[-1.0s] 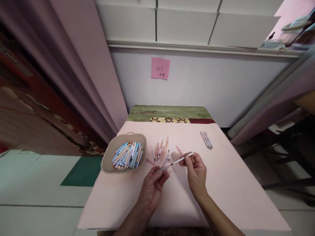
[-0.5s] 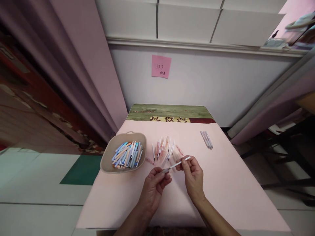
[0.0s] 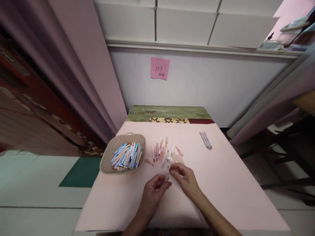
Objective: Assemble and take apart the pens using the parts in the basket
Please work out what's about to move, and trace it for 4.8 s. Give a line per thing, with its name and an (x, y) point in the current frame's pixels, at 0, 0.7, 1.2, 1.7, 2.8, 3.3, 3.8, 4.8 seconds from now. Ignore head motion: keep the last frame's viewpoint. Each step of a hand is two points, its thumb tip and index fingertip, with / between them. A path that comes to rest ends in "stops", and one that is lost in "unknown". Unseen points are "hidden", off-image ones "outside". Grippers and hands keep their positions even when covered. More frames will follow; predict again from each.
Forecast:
white pen refill: (168, 172) (152, 163) (164, 166) (167, 168) hidden hidden hidden hidden
translucent grey pen front section: (167, 178) (154, 172) (162, 173) (164, 175) (175, 210) (177, 206) (175, 201) (172, 194)
pale lavender pen barrel: hidden (168, 155) (173, 148) (170, 155) (177, 183) (176, 180) (176, 178) (171, 175)
left hand: (169, 182)/(169, 180) (156, 171)/(157, 166) (165, 178)/(166, 174) (167, 180)/(169, 176) (178, 212)/(181, 207) (179, 208)/(181, 203) (178, 204)/(179, 198) (176, 197)/(176, 191)
right hand: (173, 169)/(171, 169) (169, 159)/(169, 163) (170, 151)/(168, 151) (168, 161)/(166, 162) (177, 191)/(170, 190) (176, 192)/(172, 189) (177, 186)/(170, 183) (172, 182)/(169, 185)

